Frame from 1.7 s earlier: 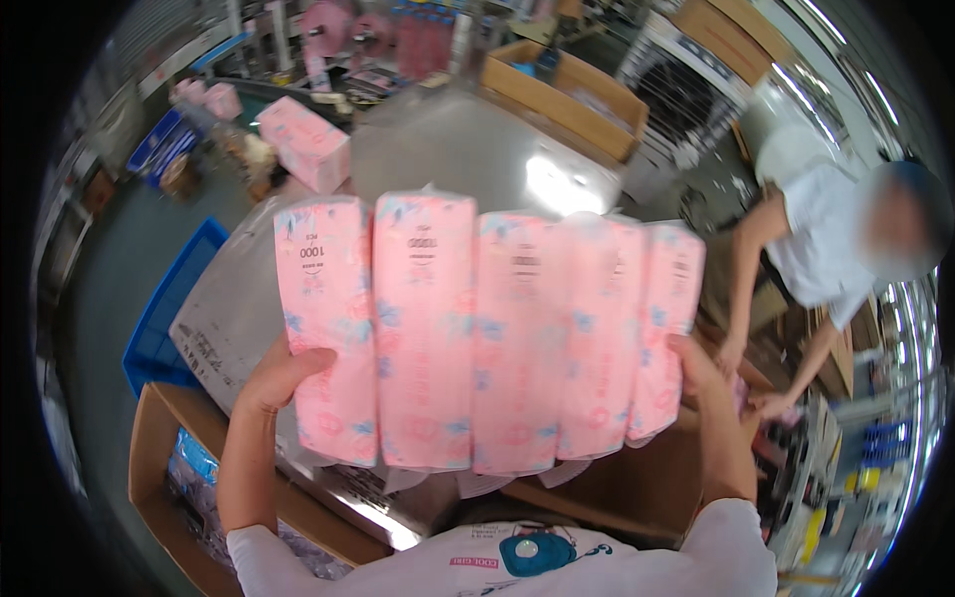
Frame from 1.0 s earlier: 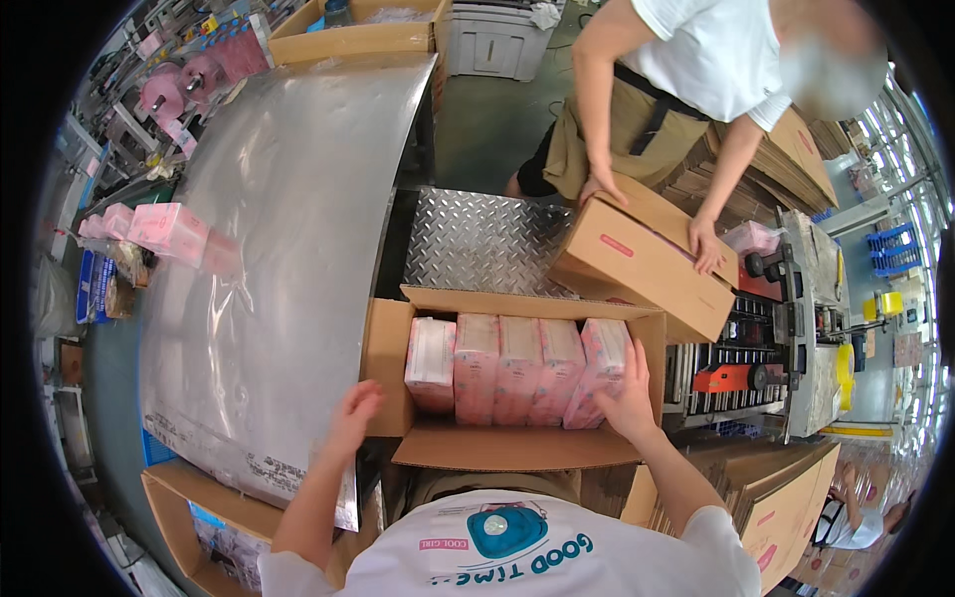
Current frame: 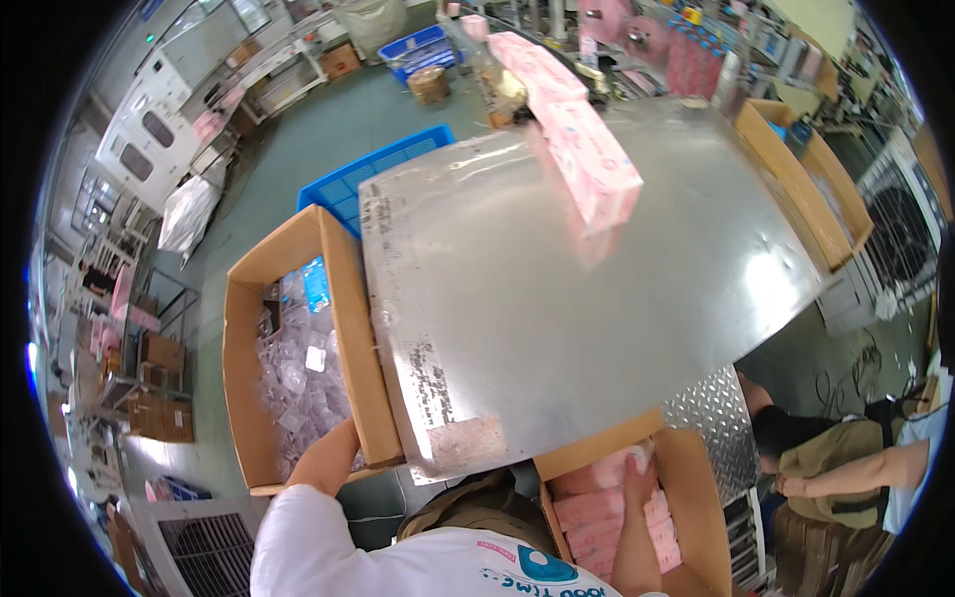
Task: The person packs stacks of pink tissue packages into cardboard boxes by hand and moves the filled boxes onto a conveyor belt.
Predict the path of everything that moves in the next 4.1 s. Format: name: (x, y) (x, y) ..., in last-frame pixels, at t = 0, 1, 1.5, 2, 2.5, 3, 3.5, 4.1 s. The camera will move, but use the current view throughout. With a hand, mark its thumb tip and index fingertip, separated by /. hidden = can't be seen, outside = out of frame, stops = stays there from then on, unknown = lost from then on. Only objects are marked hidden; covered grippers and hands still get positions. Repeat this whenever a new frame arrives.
stack of pink tissue packages: (612, 515) (620, 500) (625, 491) stops
stack of pink tissue packages: hidden hidden hidden hidden (419, 226) (438, 205) (447, 204) (472, 222)
left hand: (392, 413)/(385, 423) (340, 407)/(345, 406) (400, 271)/(396, 254) (636, 201)/(624, 188) (426, 268)/(413, 251) (430, 251)/(417, 232) (381, 227)/(365, 198) (388, 232)/(394, 237)
right hand: (627, 458)/(652, 453) (401, 359)/(390, 334) (629, 530)/(639, 510) (656, 359)/(687, 300) (570, 163)/(583, 110) (547, 122)/(554, 75) (577, 149)/(591, 164) (581, 167)/(595, 140)

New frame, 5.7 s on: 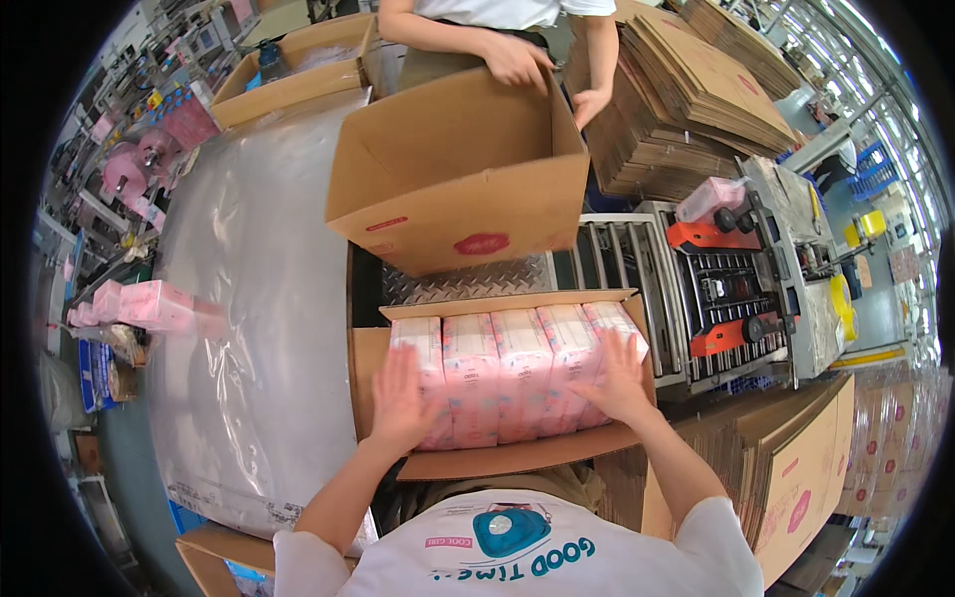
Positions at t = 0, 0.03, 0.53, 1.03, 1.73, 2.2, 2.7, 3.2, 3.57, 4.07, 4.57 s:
stack of pink tissue packages: (515, 376) (512, 376) (516, 382) (560, 365) (596, 361) hidden hidden hidden hidden hidden hidden
cardboard box with red logo: (507, 391) (507, 391) (507, 391) (558, 364) (603, 361) (595, 368) (673, 287) (741, 269) (758, 292) stops
cardboard box with red logo: hidden hidden (795, 485) (795, 485) (795, 485) (795, 485) (795, 485) (795, 485) (795, 485) (799, 494) (747, 474)
left hand: (435, 397)/(408, 354) (444, 395)/(419, 350) (444, 380)/(428, 344) (443, 431)/(446, 418) (533, 404)/(529, 371) (491, 356)/(468, 334) (558, 310)/(529, 289) (642, 269)/(617, 248) (560, 388)/(546, 385) (440, 388)/(434, 389) (508, 397)/(505, 367)
right hand: (577, 383)/(609, 331) (566, 383)/(598, 329) (563, 347)/(576, 313) (667, 356)/(670, 359) (647, 423)/(644, 396) (662, 374)/(660, 390) (671, 291)/(686, 270) (715, 273)/(728, 263) (768, 387)/(774, 372) (748, 503)/(773, 484) unknown

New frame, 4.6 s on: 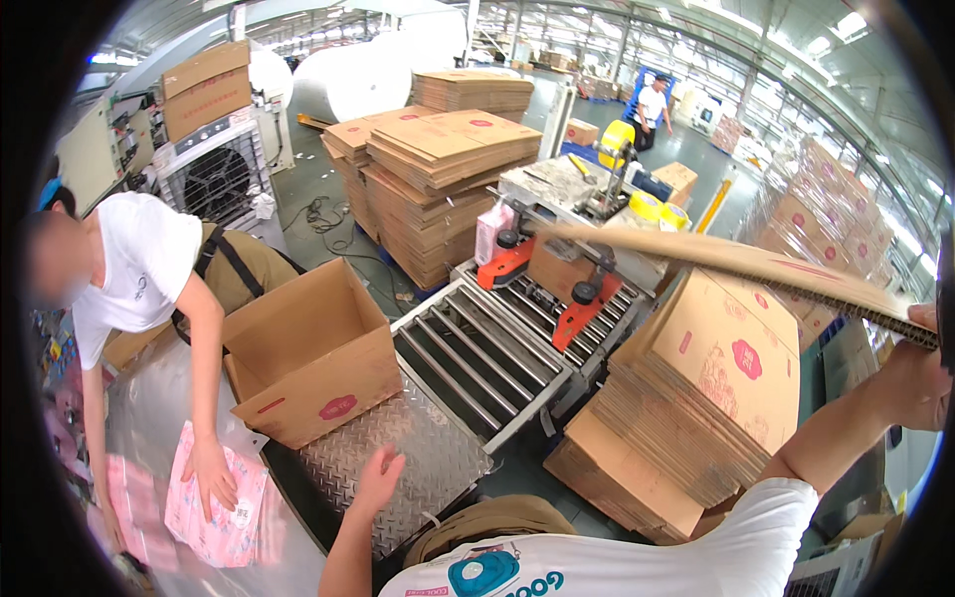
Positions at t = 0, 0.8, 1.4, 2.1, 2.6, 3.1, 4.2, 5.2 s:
cardboard box with red logo: (664, 381) (419, 430) (432, 402) (428, 411) (400, 442) (414, 396) (414, 432) (386, 470)
left hand: (402, 462)/(390, 445) (347, 455)/(328, 461) (317, 420)/(312, 423) (372, 345)/(359, 336) (346, 461)/(318, 441) (338, 466)/(364, 453) (360, 541)/(361, 551) outside

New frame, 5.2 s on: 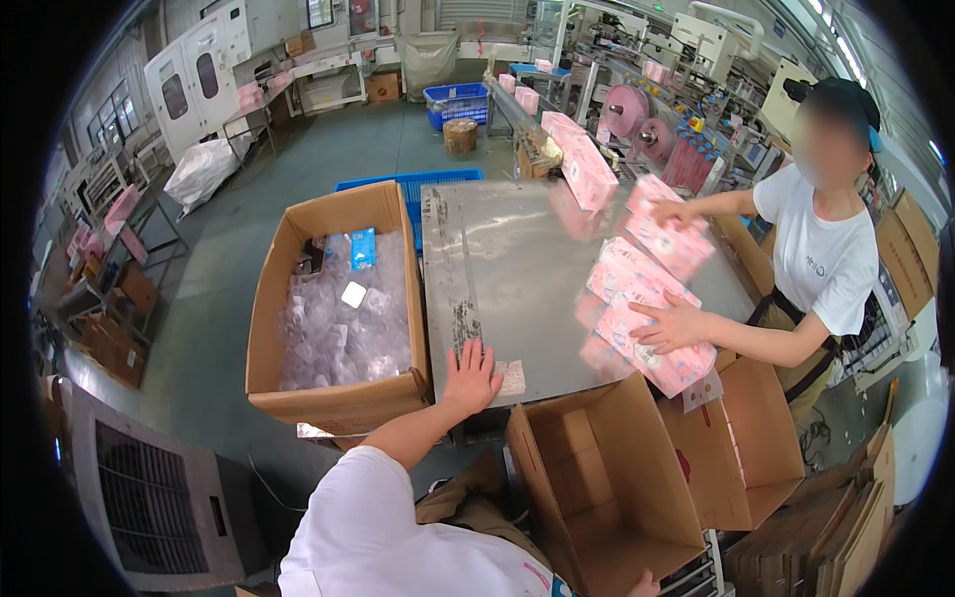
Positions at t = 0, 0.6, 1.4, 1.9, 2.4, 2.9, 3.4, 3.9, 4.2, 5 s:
pink pen-like stick: hidden hidden (380, 324) (374, 314) (367, 305) hidden hidden hidden hidden hidden
left hand: (497, 378)/(484, 348) (342, 282)/(334, 277) (415, 369)/(399, 345) (369, 324)/(370, 321) (366, 311)/(366, 310) unknown
right hand: (646, 571)/(648, 574) (656, 572)/(656, 575) (649, 586)/(654, 591) (659, 586)/(668, 587) outside (606, 518)/(619, 506) outside outside (667, 505)/(681, 487) (639, 300)/(660, 271)

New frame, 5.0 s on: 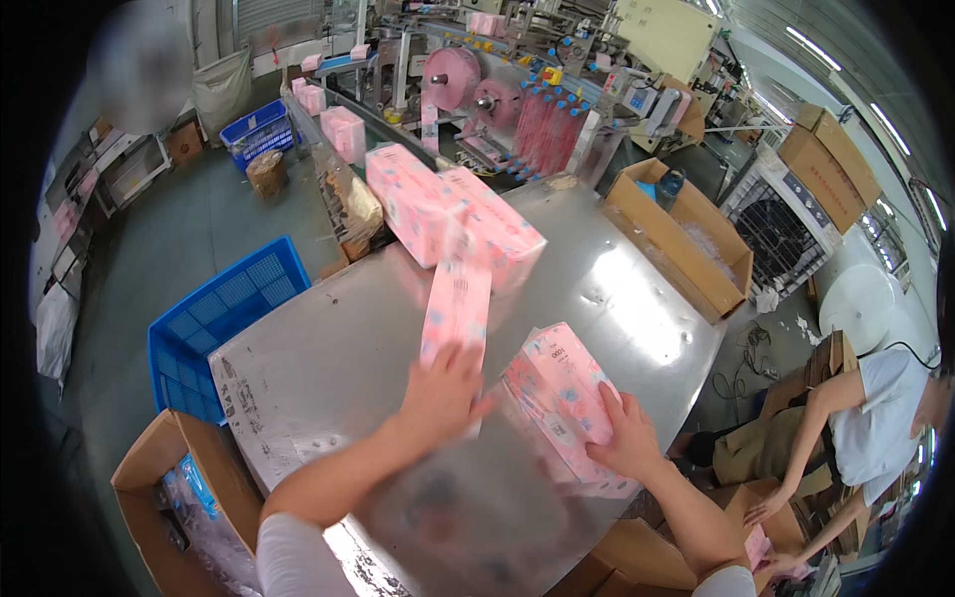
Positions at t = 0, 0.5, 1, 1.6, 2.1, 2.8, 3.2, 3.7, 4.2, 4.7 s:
stack of pink tissue packages: hidden (393, 303) (381, 442) (430, 435) (607, 507) (611, 594) (582, 582) (589, 595) (591, 585) (597, 577)
clear plastic hook packet: hidden hidden hidden hidden hidden hidden hidden hidden (241, 575) (590, 595)
left hand: (485, 400)/(469, 379) (388, 322)/(362, 304) (345, 506)/(303, 441) (288, 422)/(300, 420) (405, 453)/(417, 427) (527, 571)/(527, 553) (202, 548)/(192, 539) (290, 569)/(293, 564) (225, 580)/(227, 561) outside/(571, 584)
right hand: (582, 446)/(598, 384) (485, 231)/(511, 202) (485, 420)/(498, 379) (555, 404)/(548, 396) (709, 527)/(689, 517) outside (623, 574)/(641, 570) (584, 554)/(606, 540) (598, 549)/(599, 540) (609, 581)/(605, 580)

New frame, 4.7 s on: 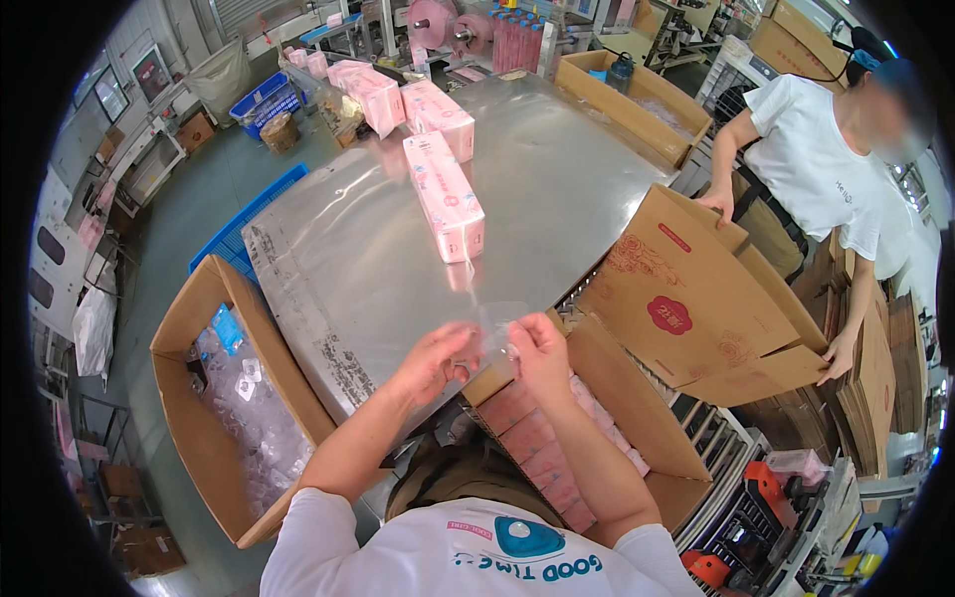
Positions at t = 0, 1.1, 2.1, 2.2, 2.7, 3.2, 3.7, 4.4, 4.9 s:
stack of pink tissue packages: hidden (425, 156) (368, 177) (350, 189) (302, 245) (305, 231) (360, 221) (581, 322) (614, 452)
left hand: (462, 334)/(476, 332) (219, 392)/(204, 372) (356, 207)/(353, 188) (342, 227)/(338, 206) (296, 298)/(274, 271) (293, 283)/(274, 255) (287, 240)/(297, 256) (464, 276)/(476, 262) (535, 391)/(553, 357)
right hand: (509, 327)/(509, 331) (510, 311)/(514, 294) (411, 189)/(418, 152) (397, 205)/(404, 165) (409, 95)/(424, 84) (411, 191)/(406, 158) (460, 201)/(478, 210) (716, 439)/(715, 416) (633, 533)/(662, 529)

